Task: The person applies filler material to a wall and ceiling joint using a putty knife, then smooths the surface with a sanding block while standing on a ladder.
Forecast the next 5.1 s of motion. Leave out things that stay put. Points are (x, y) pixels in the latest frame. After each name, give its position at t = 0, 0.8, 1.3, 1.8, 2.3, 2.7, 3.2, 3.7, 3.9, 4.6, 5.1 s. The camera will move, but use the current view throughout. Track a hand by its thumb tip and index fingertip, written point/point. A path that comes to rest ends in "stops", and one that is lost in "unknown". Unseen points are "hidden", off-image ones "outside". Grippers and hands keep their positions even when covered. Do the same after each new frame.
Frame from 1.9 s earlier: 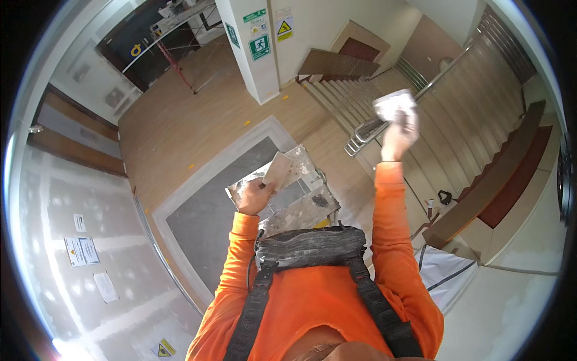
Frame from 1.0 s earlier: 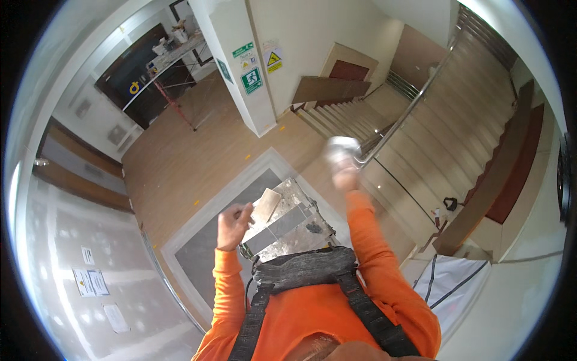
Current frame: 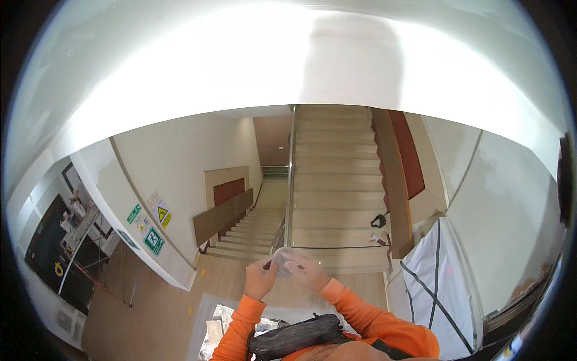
dusty purple-gray sandpaper pad: (282, 262) (385, 121) (469, 67) (457, 54) (406, 31) (431, 49) (310, 45) (378, 134) (338, 245) (328, 292) (332, 284)
left hand: (274, 262)/(275, 259) (276, 293)/(268, 289) (286, 316)/(274, 318) (284, 311)/(277, 315) (282, 315)/(274, 318) (279, 315)/(272, 319) (281, 311)/(274, 315) (289, 320)/(275, 319) (287, 323)/(273, 323) unknown
right hand: (289, 264)/(284, 252) (411, 137)/(399, 128) (482, 73)/(475, 71) (452, 47)/(450, 42) (388, 23)/(414, 23) (417, 44)/(435, 40) (309, 55)/(319, 41) (398, 120)/(391, 110) (337, 238)/(335, 231) (327, 283)/(326, 284) (337, 276)/(334, 278)

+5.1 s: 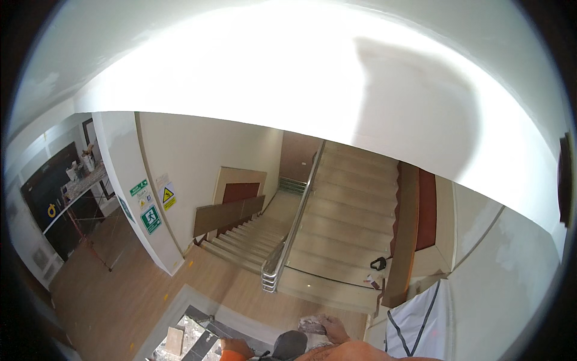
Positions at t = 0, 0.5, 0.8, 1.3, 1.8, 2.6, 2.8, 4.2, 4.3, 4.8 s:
dusty purple-gray sandpaper pad: (312, 326) (324, 293) (331, 240) (324, 99) (307, 40) (318, 37) (286, 34) (328, 34) (359, 43) (386, 52)
right hand: (319, 320)/(316, 320) (337, 287)/(334, 284) (351, 235)/(346, 222) (373, 126)/(377, 110) (394, 94)/(390, 86) (354, 20)/(341, 22) (329, 20)/(317, 24) (376, 26)/(360, 25) (392, 32)/(375, 29) (430, 44)/(408, 33)

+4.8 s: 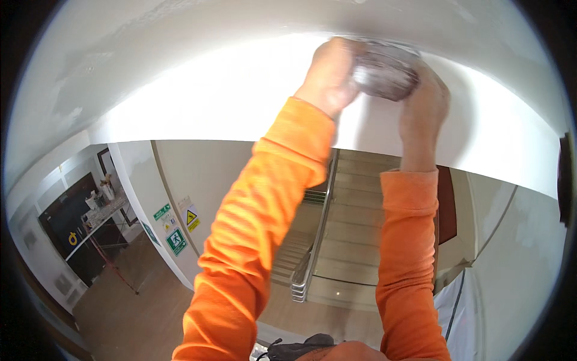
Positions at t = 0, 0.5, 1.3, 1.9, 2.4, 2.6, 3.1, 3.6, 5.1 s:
dusty purple-gray sandpaper pad: (386, 71) (300, 63) (381, 65) (374, 60) (395, 70) (314, 64) (374, 67) (279, 63) (354, 65)
left hand: (331, 43)/(341, 41) (279, 44)/(291, 43) (352, 35)/(363, 33) (343, 34)/(357, 33) (359, 54)/(361, 54) (289, 45)/(303, 44) (352, 41)/(361, 41) (258, 47)/(270, 46) (334, 44)/(341, 42)
right hand: (420, 59)/(401, 52) (323, 43)/(319, 55) (407, 41)/(392, 51) (406, 44)/(394, 47) (430, 51)/(412, 50) (339, 46)/(337, 52) (406, 51)/(394, 55) (307, 42)/(303, 50) (366, 47)/(362, 48)

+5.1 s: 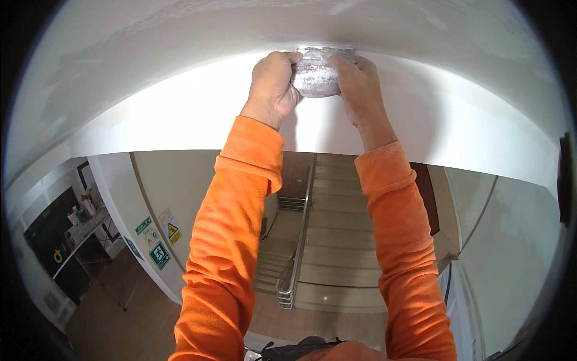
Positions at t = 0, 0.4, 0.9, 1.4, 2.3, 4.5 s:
dusty purple-gray sandpaper pad: (319, 72) (343, 74) (377, 79) (346, 74) (433, 90) hidden
left hand: (300, 53)/(306, 51) (317, 56)/(327, 54) (344, 59)/(348, 56) (318, 54)/(326, 51) (412, 65)/(417, 67) outside
right hand: (331, 54)/(328, 55) (359, 63)/(357, 59) (386, 61)/(381, 59) (360, 65)/(359, 60) (447, 75)/(440, 71) (446, 92)/(441, 98)

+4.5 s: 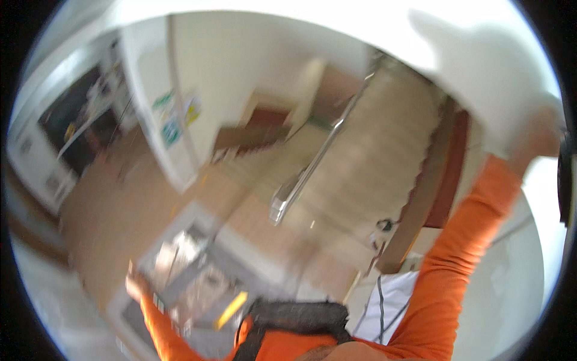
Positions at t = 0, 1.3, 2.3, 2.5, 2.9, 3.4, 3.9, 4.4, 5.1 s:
left hand: (135, 271)/(130, 260) (135, 259)/(141, 272) (136, 260)/(140, 274) (138, 258)/(141, 272) (139, 257)/(142, 270) (142, 254)/(144, 267) (140, 255)/(143, 266) (140, 259)/(142, 269) (144, 260)/(147, 269)

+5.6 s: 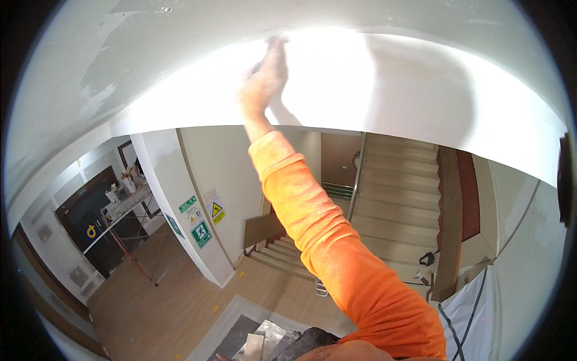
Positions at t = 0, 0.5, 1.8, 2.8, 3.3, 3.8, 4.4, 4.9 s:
dusty purple-gray sandpaper pad: (264, 56) (500, 104) (496, 90) (388, 44) (338, 67) (361, 33) (374, 38) (282, 75)
left hand: (219, 354)/outside (220, 355)/outside (218, 353)/(211, 356) (225, 351)/(222, 360) (224, 350)/(220, 359) unknown
right hand: (259, 66)/(282, 40) (488, 97)/(488, 90) (489, 79)/(492, 75) (360, 41)/(402, 36) (324, 70)/(346, 51) (330, 40)/(374, 25) (356, 41)/(384, 31) (282, 73)/(297, 55)

